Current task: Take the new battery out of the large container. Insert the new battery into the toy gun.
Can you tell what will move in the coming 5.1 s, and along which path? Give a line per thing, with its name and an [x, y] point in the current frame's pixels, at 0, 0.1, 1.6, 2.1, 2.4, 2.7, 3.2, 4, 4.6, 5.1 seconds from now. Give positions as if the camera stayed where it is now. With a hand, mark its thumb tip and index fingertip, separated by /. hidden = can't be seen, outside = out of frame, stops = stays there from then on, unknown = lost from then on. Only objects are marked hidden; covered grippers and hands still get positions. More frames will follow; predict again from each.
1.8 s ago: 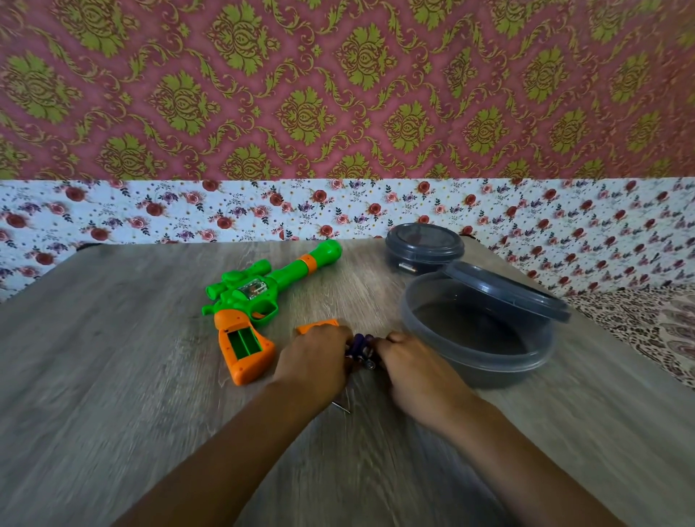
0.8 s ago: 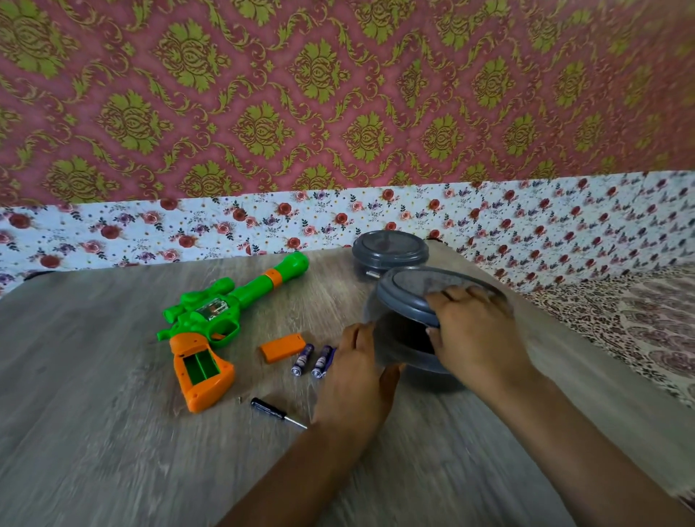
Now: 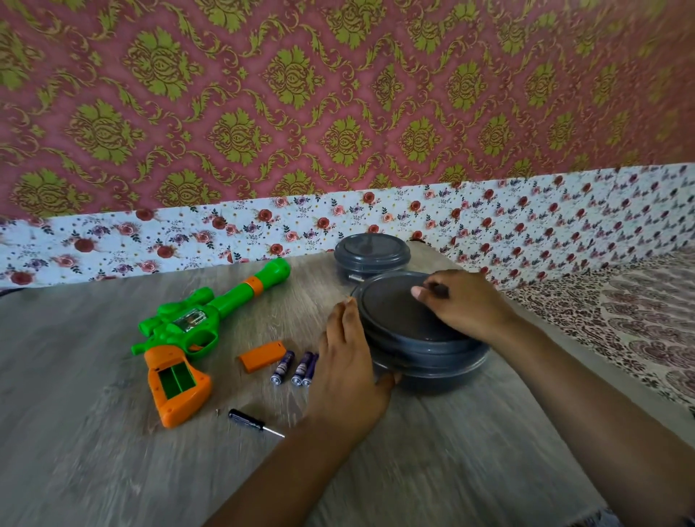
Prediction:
green and orange toy gun: [197, 325] [197, 325] [197, 325] [197, 325] [197, 325] [197, 325] [197, 325] [192, 324] [198, 313] [183, 307]
large gray plastic container: [424, 361] [423, 365] [422, 366] [421, 365] [424, 364] [424, 356] [431, 330] stops
large gray container lid: [418, 310] [416, 312] [414, 318] [414, 315] [418, 315] [422, 307] [432, 288] stops
purple AA battery: [312, 369] [312, 369] [312, 369] [312, 369] [312, 369] [312, 369] [312, 369] [314, 368] [329, 339] [260, 323]
left hand: [401, 362]/[355, 289] [409, 365]/[371, 291] [408, 376]/[378, 312] [409, 375]/[376, 311] [372, 364]/[371, 299] [382, 372]/[378, 305] [401, 357]/[386, 292] [220, 349]/[177, 372] [195, 345]/[178, 365] [154, 318]/[166, 345]
right hand: [409, 289]/[420, 296] [408, 293]/[419, 290] [393, 287]/[388, 282] [414, 283]/[403, 286] [441, 295]/[423, 294] [475, 346]/[440, 317] [471, 327]/[448, 297] [297, 385]/[318, 348] [313, 355]/[320, 346] [258, 322]/[259, 317]

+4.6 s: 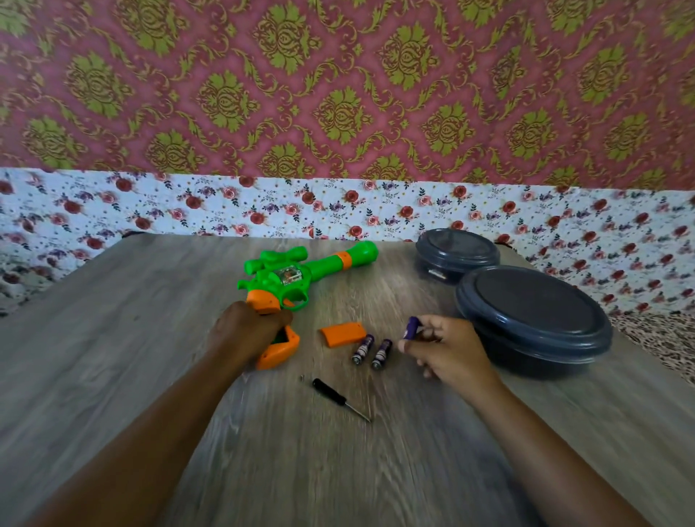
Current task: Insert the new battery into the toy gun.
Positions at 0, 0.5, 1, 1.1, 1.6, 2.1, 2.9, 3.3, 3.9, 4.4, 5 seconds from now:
green and orange toy gun: [290, 281] [277, 273] [297, 268] [297, 270] [301, 273] stops
purple AA battery: [410, 331] [344, 300] [285, 312] [286, 313] [282, 322] stops
purple AA battery: [381, 354] [381, 354] [381, 354] [381, 354] [381, 354] [381, 354] [381, 354] [381, 354] [381, 354] [385, 358] [319, 307]
left hand: [286, 311]/[268, 326] [256, 279]/[260, 306] [251, 278]/[267, 286] [254, 278]/[267, 286] [257, 275]/[270, 286] [261, 274]/[276, 283] [263, 274]/[276, 288] [265, 273]/[281, 286] [262, 276]/[279, 288] [265, 274]/[280, 282] [263, 275]/[279, 282]
right hand: [397, 344]/[404, 337] [350, 302]/[353, 298] [272, 316]/[274, 309] [275, 316]/[280, 302] [286, 321]/[281, 300] [298, 314]/[280, 299] [293, 315]/[288, 305] [299, 315]/[288, 304] [294, 330]/[285, 331] [372, 365]/[389, 336] [297, 322]/[318, 305]

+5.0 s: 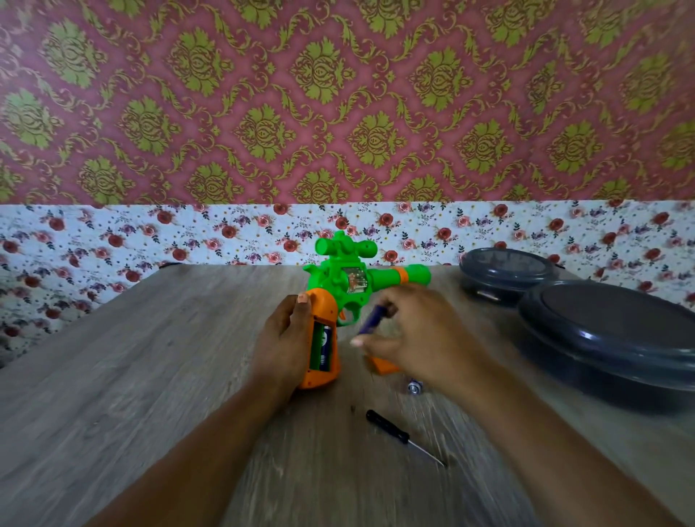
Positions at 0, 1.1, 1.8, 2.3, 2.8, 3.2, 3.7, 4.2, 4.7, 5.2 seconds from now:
green and orange toy gun: [347, 288] [343, 289] [340, 289] [345, 289] [369, 288] [370, 286] [361, 285] [353, 286] [349, 286] [346, 287]
purple AA battery: [371, 322] [318, 356] [325, 364] [319, 343] hidden hidden hidden hidden hidden hidden
purple AA battery: [415, 385] [415, 385] [415, 385] [415, 385] [417, 383] [418, 381] [420, 379] [420, 380] [430, 379] [354, 357]
left hand: [304, 292]/[321, 300] [302, 296]/[317, 313] [299, 295]/[316, 310] [307, 291]/[322, 312] [335, 305]/[350, 311] [342, 323]/[341, 297] [334, 317]/[333, 301] [322, 323]/[330, 314] [319, 320]/[328, 321] [324, 321]/[329, 323]
right hand: [346, 340]/[368, 322] [313, 360]/[317, 353] [317, 375]/[319, 364] [324, 353]/[313, 347] [333, 322]/[363, 344] [337, 320]/[361, 342] [410, 388]/[432, 373] [430, 383]/[407, 372] [401, 362]/[404, 353] [356, 365]/[357, 361]

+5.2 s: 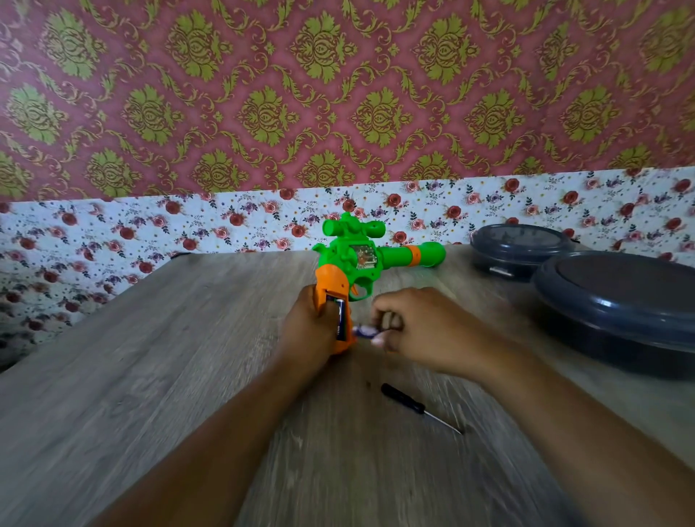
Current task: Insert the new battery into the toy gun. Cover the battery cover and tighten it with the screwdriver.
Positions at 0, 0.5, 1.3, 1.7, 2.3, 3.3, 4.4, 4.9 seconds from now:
purple AA battery: [367, 331] [356, 328] [347, 313] [343, 314] [339, 323] hidden hidden hidden
orange battery cover: [409, 332] [409, 332] [409, 332] [409, 332] [409, 332] [339, 324] [344, 308] [339, 308]
left hand: [335, 300]/[340, 302] [327, 302]/[335, 302] [331, 293]/[351, 292] [326, 289]/[351, 294] [317, 288]/[340, 287] [312, 286]/[342, 295] [316, 267]/[337, 284] [318, 278]/[344, 285]
right hand: [369, 340]/[370, 336] [332, 324]/[341, 317] [355, 332]/[347, 321] [347, 326]/[331, 318] [394, 299]/[402, 294] [350, 338]/[326, 293] [371, 298]/[358, 294] [334, 325]/[344, 292]

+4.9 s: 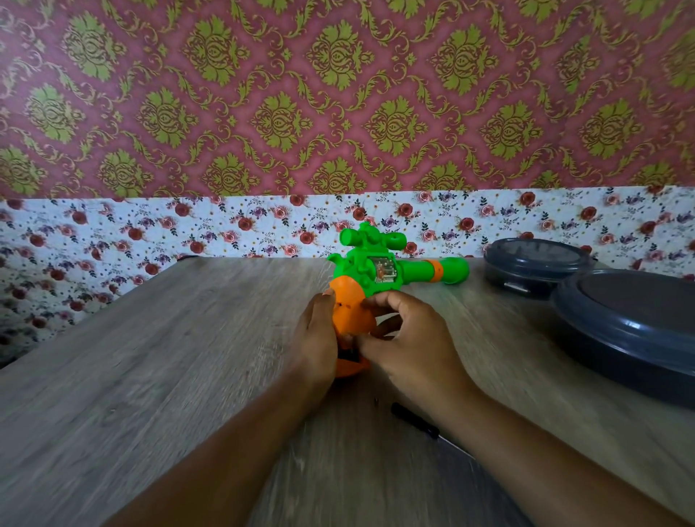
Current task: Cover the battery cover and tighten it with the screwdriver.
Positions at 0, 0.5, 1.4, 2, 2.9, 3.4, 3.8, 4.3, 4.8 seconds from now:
orange battery cover: [354, 321] [348, 326] [349, 334] stops
left hand: [327, 286]/[354, 295] [335, 298]/[358, 299] [338, 298]/[354, 290] [332, 300]/[352, 293] [338, 303]/[359, 299] [344, 299]/[355, 292] [336, 295]/[366, 303] [343, 292]/[355, 297] [343, 293]/[351, 293]
right hand: [342, 337]/[354, 302] [353, 348]/[348, 300] [376, 327]/[363, 315] [374, 335]/[356, 324] [366, 339]/[363, 317] [364, 340]/[361, 319] [359, 341]/[355, 317] [368, 346]/[358, 326] [365, 338]/[360, 316]

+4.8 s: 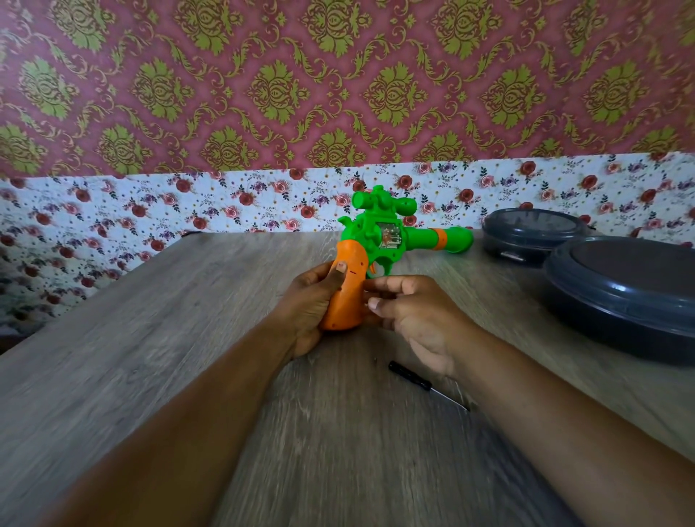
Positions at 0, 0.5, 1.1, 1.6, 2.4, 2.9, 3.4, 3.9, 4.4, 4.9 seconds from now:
green and orange toy gun: [379, 242] [375, 244] [368, 245] [373, 244] [374, 246] [372, 248] [367, 249] [362, 246] [362, 248] [367, 243]
small black screwdriver: [426, 385] [426, 385] [426, 385] [426, 385] [426, 385] [426, 385] [426, 385] [426, 385] [418, 378] [375, 293]
tiny screw: [375, 362] [375, 362] [374, 364] [373, 360] [358, 281] [350, 288] [343, 292] hidden hidden hidden
left hand: [343, 263]/[351, 263] [327, 264]/[349, 268] [337, 263]/[343, 269] [347, 269]/[351, 270] [323, 253]/[368, 270] [328, 252]/[374, 273] [320, 249]/[365, 265] [320, 260]/[364, 272] [311, 256]/[337, 265] [326, 261]/[365, 273]
right hand: [364, 305]/[360, 285] [382, 333]/[381, 336] [365, 363]/[367, 354] [368, 352]/[370, 353] [357, 282]/[357, 282] [350, 290]/[349, 294] [350, 305]/[343, 310] [361, 295]/[348, 271] [399, 378]/[419, 366] [366, 282]/[350, 259]

